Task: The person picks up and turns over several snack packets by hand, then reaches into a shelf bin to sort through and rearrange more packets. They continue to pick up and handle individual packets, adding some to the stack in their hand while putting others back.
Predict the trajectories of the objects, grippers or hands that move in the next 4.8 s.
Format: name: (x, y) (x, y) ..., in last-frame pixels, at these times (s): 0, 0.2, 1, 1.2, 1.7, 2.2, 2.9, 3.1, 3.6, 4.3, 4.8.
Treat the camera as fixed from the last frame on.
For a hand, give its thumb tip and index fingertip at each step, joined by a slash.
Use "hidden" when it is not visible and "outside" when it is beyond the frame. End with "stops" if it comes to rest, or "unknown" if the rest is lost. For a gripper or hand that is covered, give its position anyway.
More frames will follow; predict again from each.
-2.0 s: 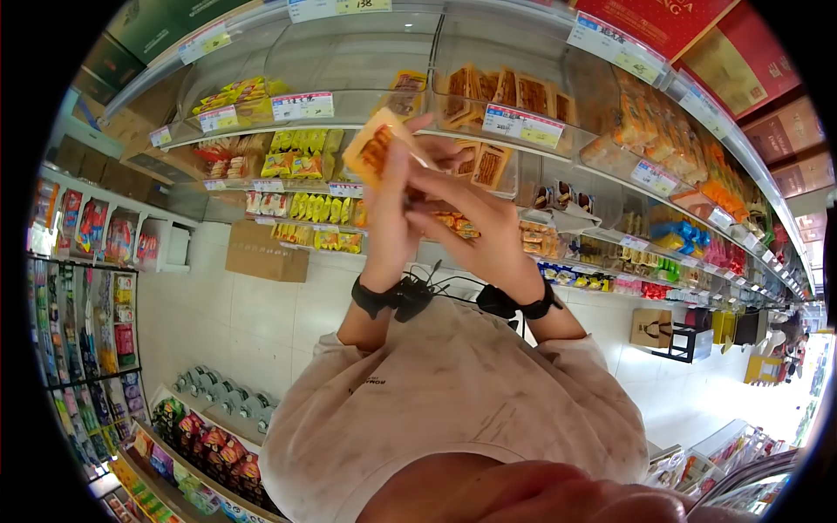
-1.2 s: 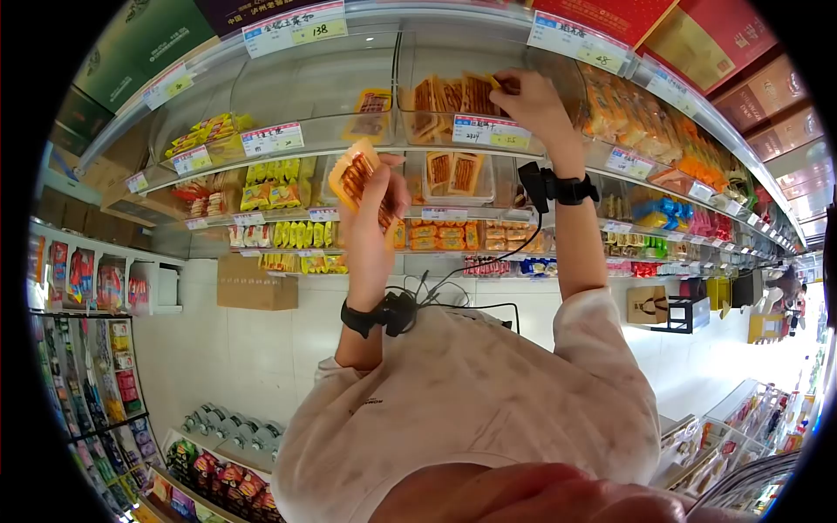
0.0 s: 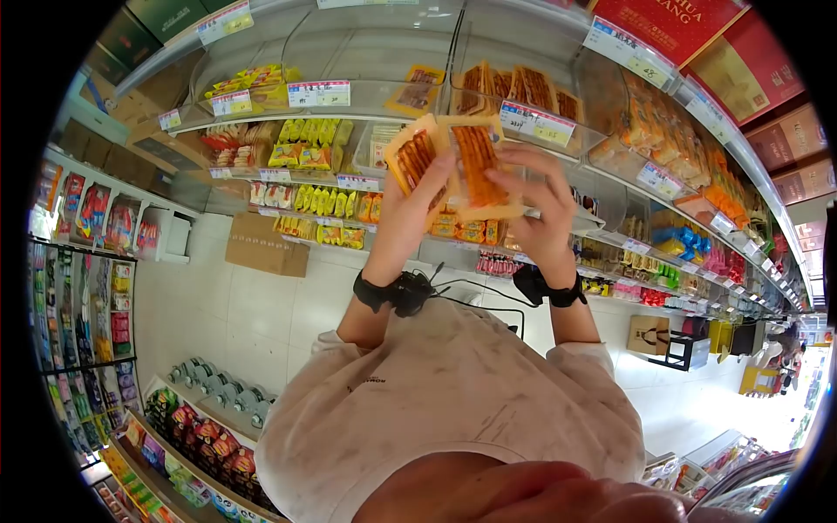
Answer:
yellow-orange snack packet: (480, 166) (521, 146) (504, 153) (491, 150) (493, 150) (469, 166) (426, 158) (412, 168) (420, 173) (423, 171) (420, 165)
yellow-orange snack packet: hidden hidden hidden hidden hidden hidden hidden hidden (532, 86) (556, 68) (537, 135)
left hand: (447, 152)/(450, 139) (425, 146)/(442, 140) (471, 170)/(460, 155) (460, 167)/(449, 154) (463, 164)/(454, 150) (422, 144)/(448, 140) (436, 144)/(460, 139) (418, 149)/(437, 148) (442, 160)/(449, 164) (437, 157)/(448, 152) (442, 150)/(444, 148)
right hand: (504, 187)/(498, 162) (540, 151)/(541, 130) (506, 174)/(508, 143) (495, 171)/(495, 142) (497, 168)/(496, 140) (459, 194)/(479, 163) (463, 205)/(452, 174) (506, 172)/(496, 151) (518, 94)/(540, 74) (562, 69)/(564, 54) (557, 147)/(565, 133)

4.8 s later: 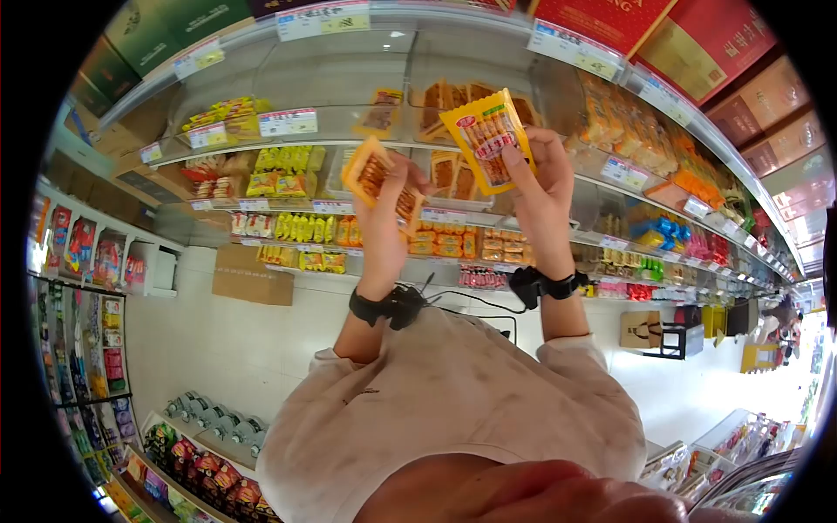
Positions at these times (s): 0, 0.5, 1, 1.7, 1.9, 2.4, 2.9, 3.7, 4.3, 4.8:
stack of orange snack packets: (381, 182) (395, 182) (378, 178) (397, 196) (393, 194) (397, 193) (371, 195) (386, 186) (400, 187) (403, 187)
yellow-orange snack packet: (489, 141) (488, 160) (382, 178) (398, 194) (395, 191) (398, 191) (372, 194) hidden hidden hidden
yellow-orange snack packet: hidden hidden hidden (504, 99) (499, 103) (512, 78) (460, 145) (389, 183) (410, 181) (412, 183)
left hand: (400, 166)/(402, 164) (408, 165)/(417, 159) (353, 174)/(403, 144) (416, 186)/(420, 176) (412, 182)/(418, 174) (416, 180)/(417, 170) (390, 178)/(395, 165) (413, 174)/(409, 156) (430, 186)/(424, 162) (431, 187)/(426, 164)
right hand: (509, 151)/(516, 136) (505, 173)/(516, 155) (401, 234)/(390, 190) (494, 97)/(506, 87) (497, 100)/(503, 78) (523, 73)/(525, 62) (485, 121)/(480, 109) (480, 133)/(468, 112) (472, 92)/(483, 89) (477, 89)/(488, 86)

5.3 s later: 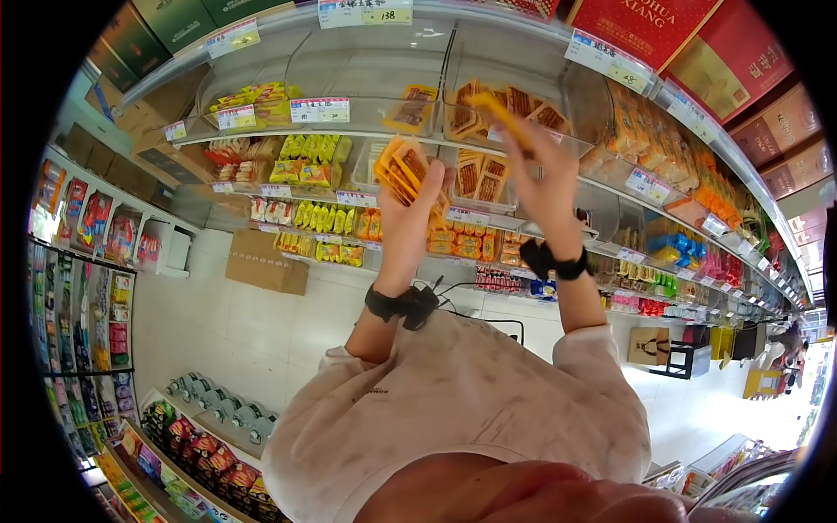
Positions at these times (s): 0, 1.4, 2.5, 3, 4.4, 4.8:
stack of orange snack packets: (409, 179) (456, 189) (473, 175) (500, 178) (486, 181) (487, 181)
yellow-orange snack packet: (502, 120) (459, 196) hidden hidden hidden hidden
left hand: (434, 168)/(427, 151) (467, 200)/(456, 174) (473, 185)/(463, 161) (501, 178)/(501, 155) (463, 175)/(468, 169) (465, 177)/(468, 169)
right hand: (505, 142)/(503, 121) (465, 212)/(471, 199) (495, 189)/(496, 183) (506, 172)/(504, 158) (491, 192)/(492, 167) (490, 194)/(492, 167)

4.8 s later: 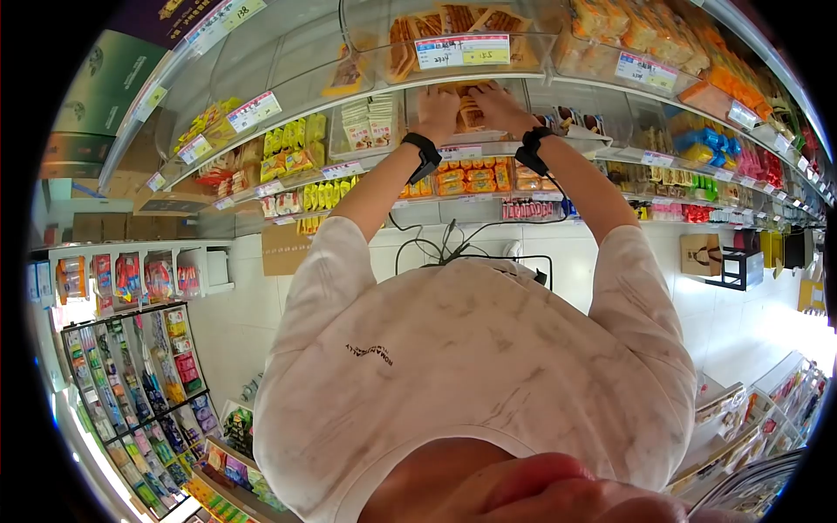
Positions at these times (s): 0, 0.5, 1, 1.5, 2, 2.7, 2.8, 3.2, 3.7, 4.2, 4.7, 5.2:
left hand: (444, 113)/(444, 104) (440, 100)/(439, 103) (440, 118)/(429, 109) (434, 98)/(443, 83) (432, 97)/(445, 71) (439, 92)/(448, 72) (436, 96)/(447, 77) (437, 94)/(451, 74) (448, 91)/(453, 75) (442, 99)/(445, 84) (447, 122)/(452, 104) (475, 118)/(477, 107)
right hand: (478, 123)/(472, 93) (477, 121)/(472, 93) (481, 119)/(472, 94) (476, 121)/(470, 88) (481, 112)/(475, 86) (482, 109)/(479, 85) (481, 115)/(481, 90) (478, 107)/(478, 88) (477, 108)/(482, 93) (483, 110)/(478, 88) (479, 115)/(479, 88) (452, 135)/(448, 100)

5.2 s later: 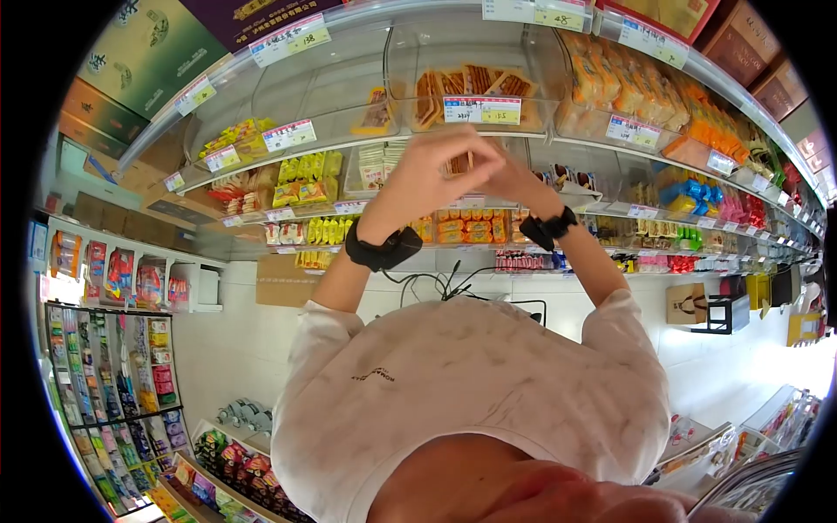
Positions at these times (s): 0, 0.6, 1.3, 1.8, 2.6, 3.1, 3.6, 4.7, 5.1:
bunch of orange snack packets: (438, 94) (463, 84) (464, 78) (485, 61) (478, 58) (467, 55) (471, 56) (432, 36) (443, 47)
left hand: (493, 168)/(495, 159) (463, 84)/(446, 85) (452, 58)/(441, 29) (474, 79)/(475, 44) (456, 58)/(456, 55) (447, 56)/(447, 50) (456, 59)/(456, 51) (435, 46)/(436, 31) (442, 39)/(449, 38)
right hand: (463, 183)/(462, 153) (464, 55)/(470, 51) (472, 64)/(483, 58) (474, 72)/(467, 61) (492, 56)/(483, 32) (490, 65)/(484, 43) (490, 53)/(487, 35) (472, 86)/(495, 79) (487, 75)/(489, 68)

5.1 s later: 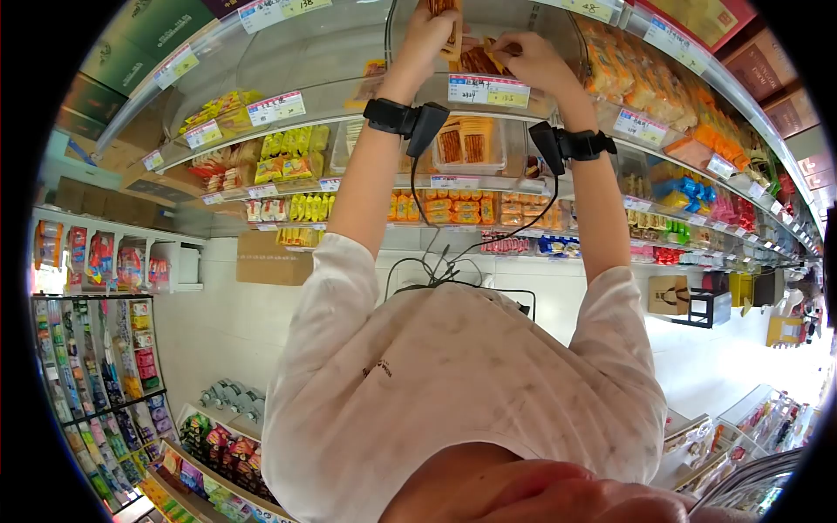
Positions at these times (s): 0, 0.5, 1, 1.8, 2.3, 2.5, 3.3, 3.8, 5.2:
bunch of orange snack packets: (446, 22) (442, 24) (447, 19) (445, 19) (430, 59) (414, 104) (416, 155) (433, 157) (388, 183)
yellow-orange snack packet: (494, 55) (495, 30) (497, 17) hidden hidden hidden hidden hidden hidden
yellow-orange snack packet: hidden hidden hidden (476, 57) (497, 23) (505, 49) (455, 144) (441, 160) (388, 183)
left hand: (449, 13)/(457, 13) (445, 11)/(452, 2) (455, 1)/(466, 6) (443, 3)/outside (445, 52)/(451, 37) (436, 109)/(436, 79) (436, 182)/(415, 129) (442, 155)/(449, 126) (412, 176)/(419, 177)
right hand: (494, 54)/(496, 48) (524, 21)/(526, 20) (535, 19)/(535, 14) (472, 65)/(489, 53) (510, 40)/(508, 21) (538, 59)/(526, 38) (482, 157)/(459, 147) (485, 150)/(469, 108) (507, 42)/(519, 49)

